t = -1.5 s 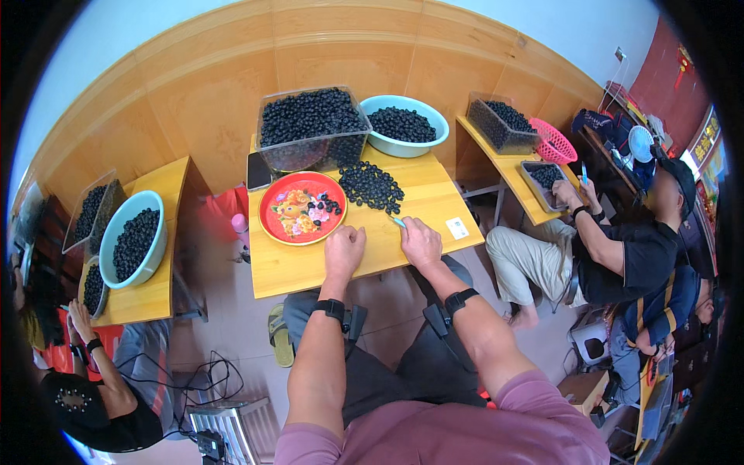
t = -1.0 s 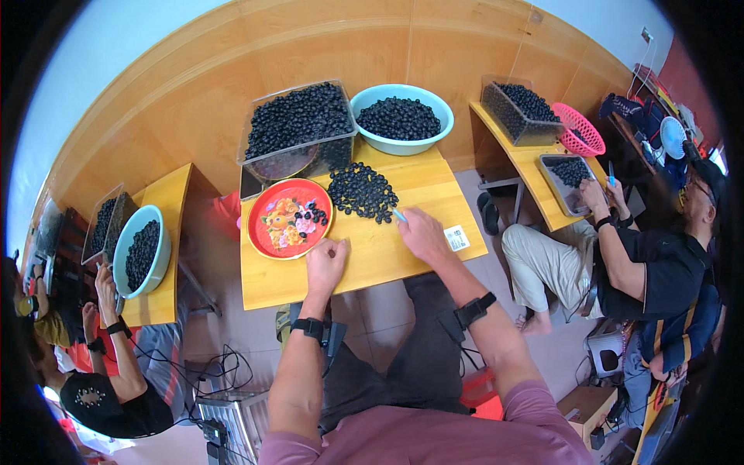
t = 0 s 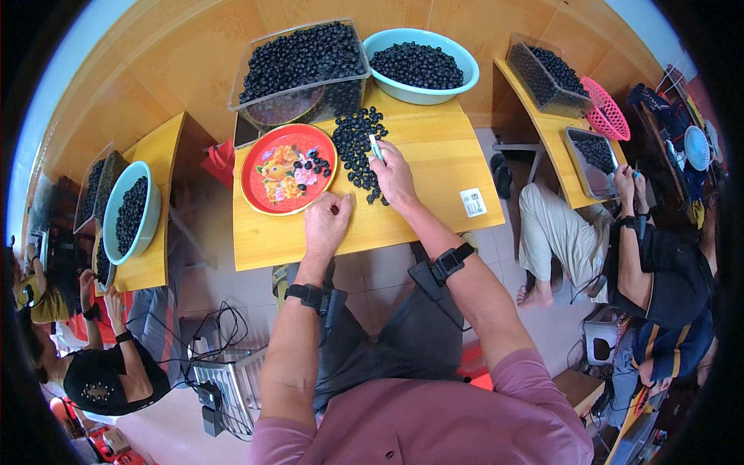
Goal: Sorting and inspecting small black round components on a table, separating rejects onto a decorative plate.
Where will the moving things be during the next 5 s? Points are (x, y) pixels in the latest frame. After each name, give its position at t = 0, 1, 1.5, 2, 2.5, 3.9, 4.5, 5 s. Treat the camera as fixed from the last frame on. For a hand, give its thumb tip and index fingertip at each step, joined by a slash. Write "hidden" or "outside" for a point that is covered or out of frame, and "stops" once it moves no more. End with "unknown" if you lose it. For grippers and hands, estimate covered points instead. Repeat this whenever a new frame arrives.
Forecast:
small light-blue handled tool: (375, 148) (417, 162) (383, 191) (393, 190) (379, 206) (386, 200) (385, 201) (378, 207)
small black round component: hidden (363, 202) (348, 195) (368, 197) (366, 204) stops
left hand: (350, 196)/(341, 208) (367, 206)/(362, 198) (352, 198)/(347, 191) (364, 202)/(360, 192) (369, 210)/(363, 194) (370, 210)/(364, 202) (366, 208)/(363, 198) (367, 208)/(361, 195)
right hand: (371, 157)/(373, 151) (405, 166)/(406, 175) (379, 197)/(384, 203) (395, 195)/(397, 189) (389, 211)/(391, 207) (395, 207)/(398, 205) (395, 207)/(397, 204) (389, 214)/(392, 209)

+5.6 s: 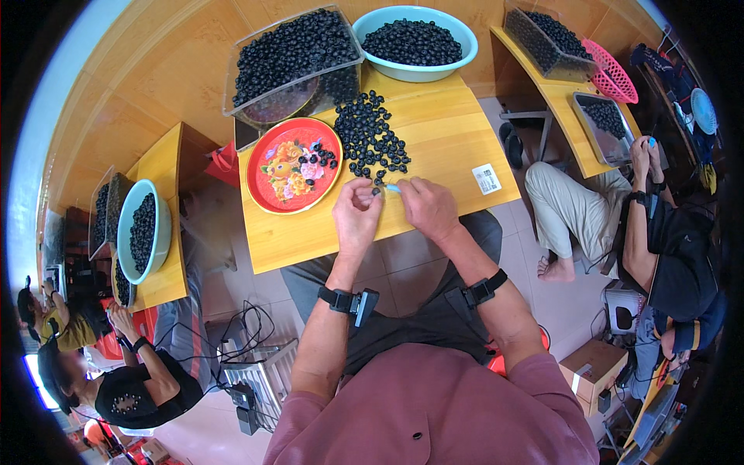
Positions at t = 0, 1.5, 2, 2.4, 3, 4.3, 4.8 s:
left hand: (380, 195)/(367, 181) (363, 192)/(366, 182) (376, 191)/(370, 180) (380, 194)/(372, 180) (378, 194)/(366, 181) (366, 190)/(358, 186) (355, 178)/(352, 171)

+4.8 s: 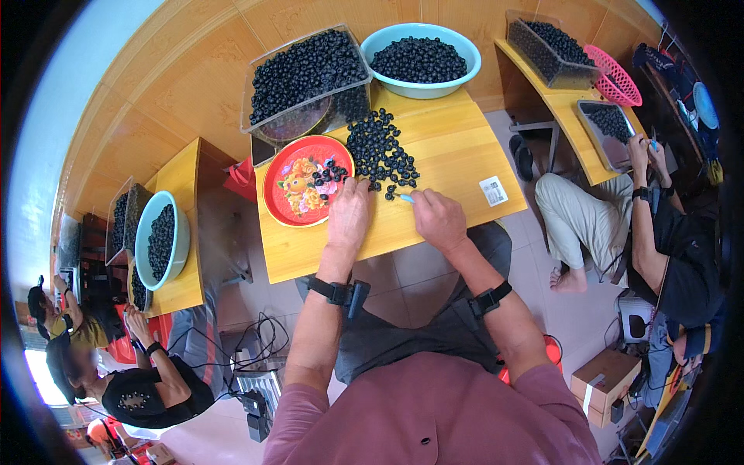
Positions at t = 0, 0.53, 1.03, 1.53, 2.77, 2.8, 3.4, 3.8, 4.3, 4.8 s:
small black round component: hidden (374, 198) (385, 198) (390, 201) (390, 204) (390, 204) hidden hidden hidden hidden
left hand: (370, 193)/(367, 186) (379, 201)/(372, 196) (385, 201)/(381, 195) (392, 204)/(385, 196) (392, 210)/(385, 197) (392, 210)/(386, 198) (357, 195)/(354, 189) (382, 195)/(374, 188) (394, 202)/(387, 195) (397, 203)/(391, 196)

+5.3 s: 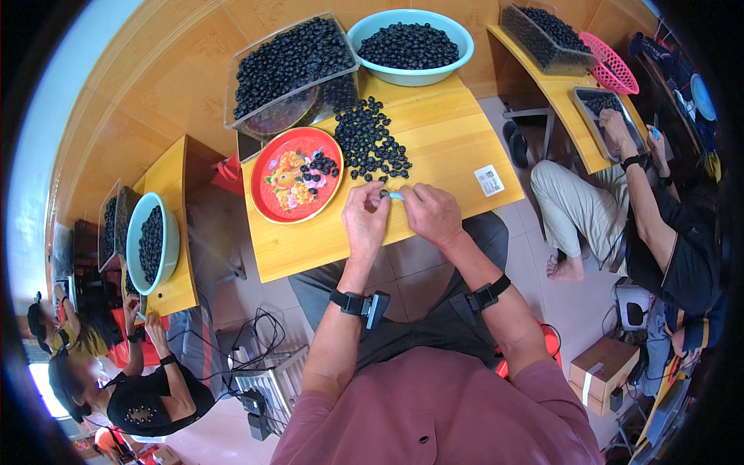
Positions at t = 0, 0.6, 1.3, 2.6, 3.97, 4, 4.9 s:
small black round component: hidden hidden hidden (370, 182) (385, 195) stops
left hand: (386, 197)/(379, 184) (388, 198)/(379, 185) (383, 197)/(375, 182) (372, 185)/(367, 179) (386, 199)/(378, 186) stops

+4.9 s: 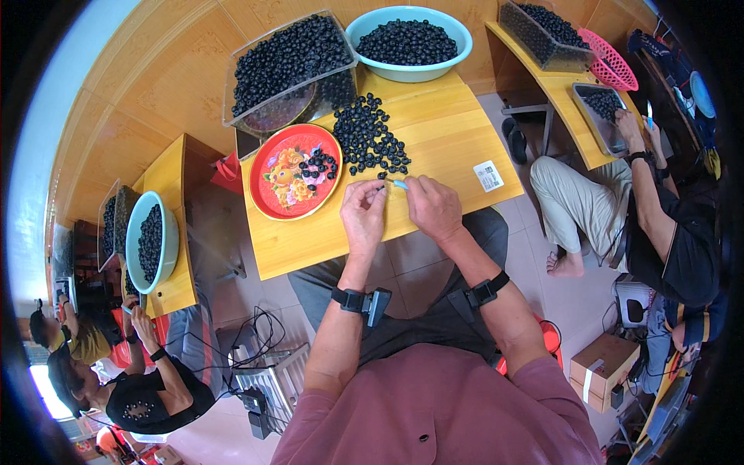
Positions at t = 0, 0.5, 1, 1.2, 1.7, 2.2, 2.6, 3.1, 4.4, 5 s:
left hand: (384, 190)/(380, 183) (383, 191)/(378, 182) (379, 191)/(377, 183) (381, 190)/(374, 181) (384, 190)/(374, 181) (383, 192)/(373, 180) (385, 193)/(377, 181) (385, 192)/(375, 180) (367, 188)/(360, 176) (371, 189)/(366, 179)

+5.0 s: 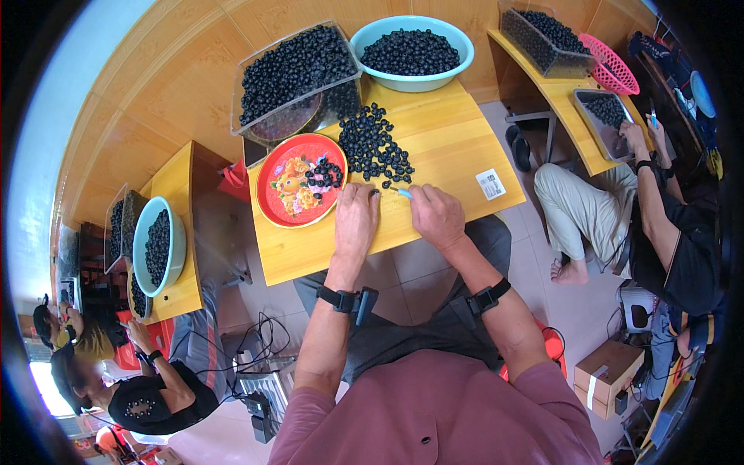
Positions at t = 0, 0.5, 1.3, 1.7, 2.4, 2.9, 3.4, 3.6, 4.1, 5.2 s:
small black round component: (373, 192) (382, 194) (389, 196) (386, 197) hidden hidden hidden hidden hidden hidden
left hand: (376, 197)/(371, 188) (387, 196)/(377, 186) (390, 201)/(382, 186) (389, 201)/(379, 188) (364, 195)/(361, 188) (375, 186)/(368, 177) (384, 196)/(377, 188) (389, 198)/(386, 190) stops

